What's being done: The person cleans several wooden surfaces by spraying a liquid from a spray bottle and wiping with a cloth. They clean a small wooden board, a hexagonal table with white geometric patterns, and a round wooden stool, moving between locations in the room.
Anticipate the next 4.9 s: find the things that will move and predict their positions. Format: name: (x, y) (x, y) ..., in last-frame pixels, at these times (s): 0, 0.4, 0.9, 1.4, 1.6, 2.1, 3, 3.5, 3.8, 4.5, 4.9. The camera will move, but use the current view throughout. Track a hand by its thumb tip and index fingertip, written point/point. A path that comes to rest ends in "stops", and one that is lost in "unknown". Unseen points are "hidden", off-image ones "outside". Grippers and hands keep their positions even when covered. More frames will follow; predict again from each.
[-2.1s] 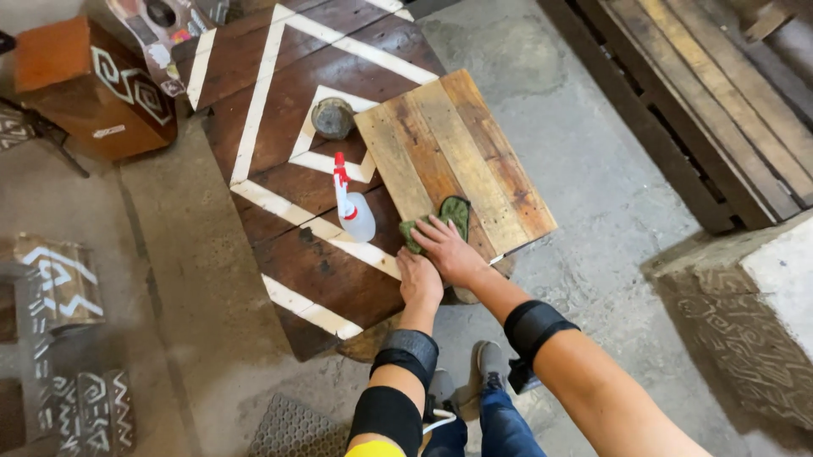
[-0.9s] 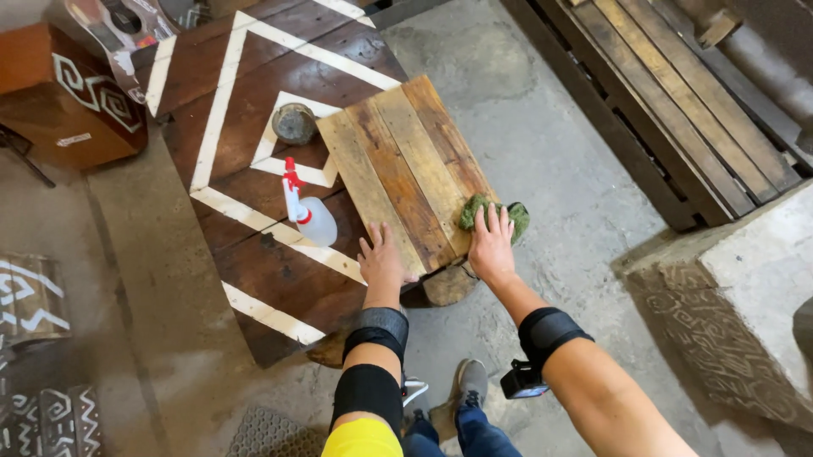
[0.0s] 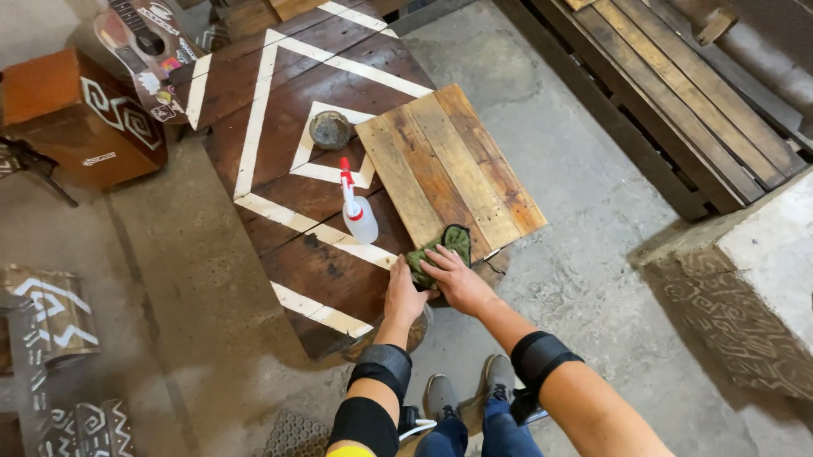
wooden plank board with reddish stripes: (450, 182) (450, 182) (450, 182) (450, 182) (437, 183) (429, 189) (440, 184) (435, 182) (441, 191) (469, 153) (540, 129)
green and black cloth: (440, 254) (417, 277) (370, 291) (350, 291) stops
left hand: (435, 293)/(399, 253) (411, 302)/(390, 271) (368, 302)/(346, 277) (410, 273)/(383, 254) (415, 271)/(385, 256) (416, 240)/(382, 239) (424, 223)/(414, 222) (410, 217)/(397, 209) (408, 215)/(405, 214) (464, 188)/(450, 185) (545, 180)/(527, 174)
right hand: (441, 284)/(420, 262) (419, 302)/(404, 274) (387, 291)/(381, 273) (466, 259)/(469, 238) (484, 247)/(496, 230) (502, 222)/(523, 210) (502, 186)/(515, 189) (509, 188)/(526, 196) (519, 199)/(535, 212) (543, 207)/(544, 227) (627, 187)/(618, 199)

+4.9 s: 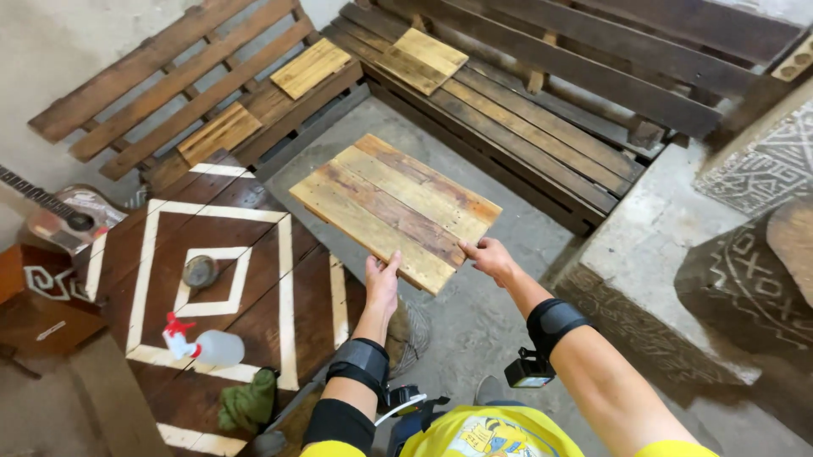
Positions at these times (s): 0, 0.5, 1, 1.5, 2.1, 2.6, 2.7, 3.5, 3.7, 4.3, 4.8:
wooden plank board with reddish stripes: (395, 209) (434, 174) (444, 120) (454, 93) (469, 65) (480, 77) (484, 80) (493, 116) (498, 116) (494, 113) (490, 112)
left hand: (397, 253)/(388, 250) (432, 215)/(425, 214) (443, 158)/(436, 161) (450, 122)/(443, 127) (464, 95)/(458, 101) (478, 102)/(474, 108) (480, 104)/(476, 110) (490, 140)/(486, 149) (494, 141)/(488, 148) (491, 140)/(486, 146) (488, 139)/(484, 147)
right hand: (459, 241)/(465, 250) (494, 204)/(505, 217) (498, 150)/(505, 166) (501, 122)/(508, 137) (514, 90)/(519, 105) (521, 101)/(525, 115) (522, 104)/(525, 115) (526, 135)/(533, 141) (529, 137)/(534, 142) (527, 134)/(535, 141) (523, 132)/(529, 135)

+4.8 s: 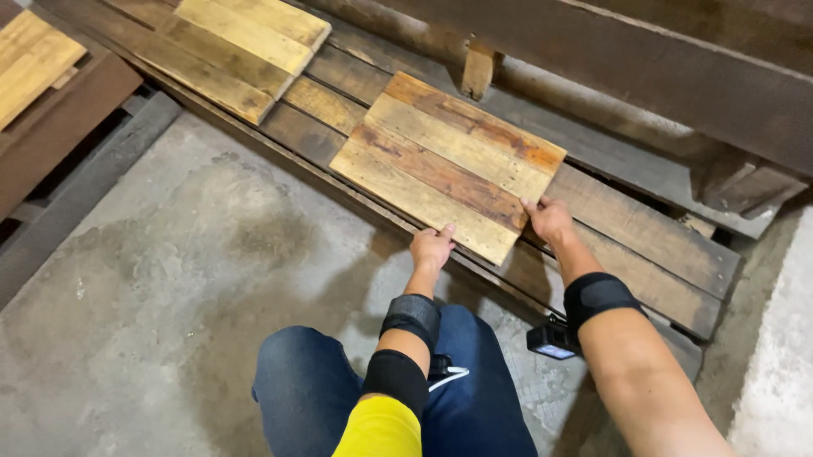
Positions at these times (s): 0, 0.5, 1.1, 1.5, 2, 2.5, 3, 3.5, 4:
wooden plank board with reddish stripes: (448, 165) (452, 174) (462, 176) (523, 183) stops
left hand: (453, 224)/(447, 238) (457, 231)/(452, 245) (474, 222)/(451, 244) (488, 230)/(439, 207) (653, 276)/(520, 158) unknown
right hand: (523, 200)/(533, 200) (528, 209)/(540, 207) (552, 199)/(569, 205) (554, 224)/(574, 216) outside unknown

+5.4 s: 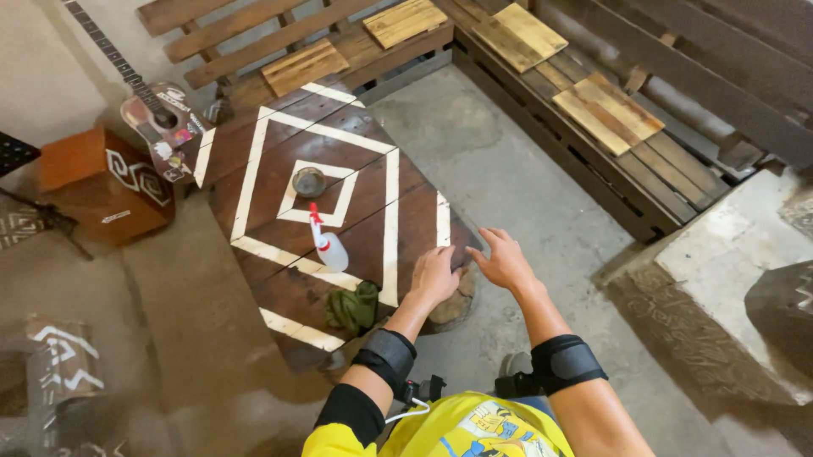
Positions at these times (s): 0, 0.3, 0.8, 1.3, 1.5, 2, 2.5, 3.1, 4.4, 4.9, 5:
green and black cloth: (352, 307) (352, 307) (352, 307) (360, 291) (356, 291) (358, 286) (385, 265) (431, 225) (436, 200) (419, 197) (418, 197)
left hand: (462, 269)/(452, 246) (422, 265)/(416, 262) (387, 278)/(378, 277) (374, 320)/(356, 295) (373, 327)/(358, 303) (372, 303)/(353, 284) (389, 252)/(389, 237) (441, 228)/(426, 198) (402, 181)/(400, 175) (422, 186)/(415, 171) (421, 189)/(412, 172)
right hand: (469, 249)/(480, 224) (439, 257)/(446, 233) (411, 268)/(412, 244) (385, 323)/(380, 288) (381, 328)/(378, 291) (381, 284)/(385, 273) (405, 235)/(412, 239) (459, 206)/(448, 193) (449, 204)/(442, 193) (431, 192)/(425, 172) (430, 192)/(422, 169)

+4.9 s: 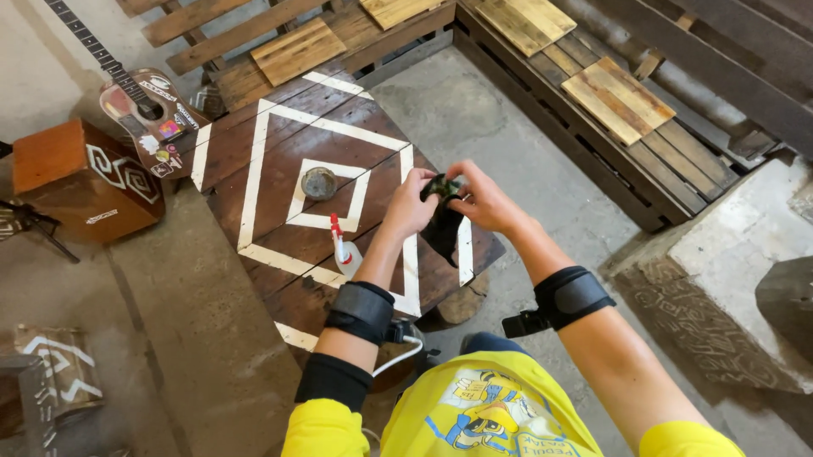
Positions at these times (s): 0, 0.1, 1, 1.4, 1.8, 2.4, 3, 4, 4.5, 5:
green and black cloth: (443, 216) (443, 216) (413, 146) (416, 200) (411, 196) (406, 179) (398, 168) (397, 220) (400, 226) (403, 194)
spray bottle with red and white nozzle: (344, 251) (344, 251) (344, 251) (344, 251) (344, 251) (344, 251) (344, 251) (344, 251) (356, 225) (376, 191)
left hand: (438, 193)/(430, 176) (438, 196)/(427, 177) (400, 178)/(399, 167) (407, 220)/(399, 217) (391, 214)/(375, 209) (389, 196)/(368, 192) (384, 191)/(363, 189) (382, 245)/(382, 255) (369, 224)/(344, 221) (382, 182)/(360, 173)
right hand: (451, 203)/(446, 182) (451, 204)/(442, 178) (445, 163)/(440, 153) (439, 206)/(435, 200) (409, 220)/(406, 187) (396, 202)/(396, 175) (391, 189)/(388, 165) (393, 246)/(388, 220) (396, 247)/(391, 223) (396, 215)/(394, 192)

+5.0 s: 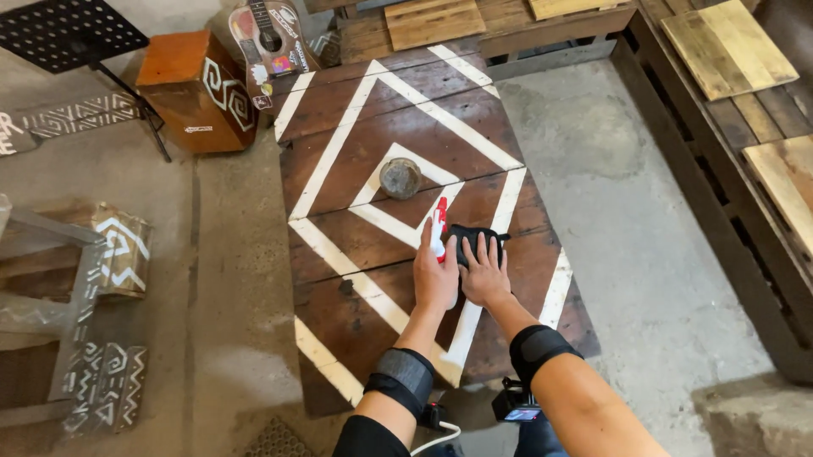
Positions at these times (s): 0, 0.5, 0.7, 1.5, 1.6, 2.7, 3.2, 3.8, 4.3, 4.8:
green and black cloth: (476, 245) (471, 197) (462, 181) (445, 156) (449, 150) (457, 165) (470, 173) (496, 172) (468, 193) (443, 210)
spray bottle with red and white nozzle: (440, 248) (445, 208) (440, 204) (448, 186) (451, 181) (446, 210) (460, 211) (462, 203) (411, 234) (407, 235)
left hand: (451, 239)/(428, 217) (449, 185)/(440, 177) (436, 183)/(429, 176) (451, 162)/(441, 165) (456, 159)/(446, 161) (456, 188)/(448, 189) (465, 188)/(457, 183) (463, 184)/(453, 174) (416, 214)/(406, 199) (415, 219)/(403, 204)
right hand: (458, 267)/(466, 238) (459, 220)/(462, 192) (451, 206)/(452, 178) (438, 183)/(433, 151) (443, 179)/(439, 148) (448, 194)/(445, 163) (462, 200)/(462, 170) (474, 193)/(493, 166) (453, 218)/(457, 189) (427, 243)/(425, 212)

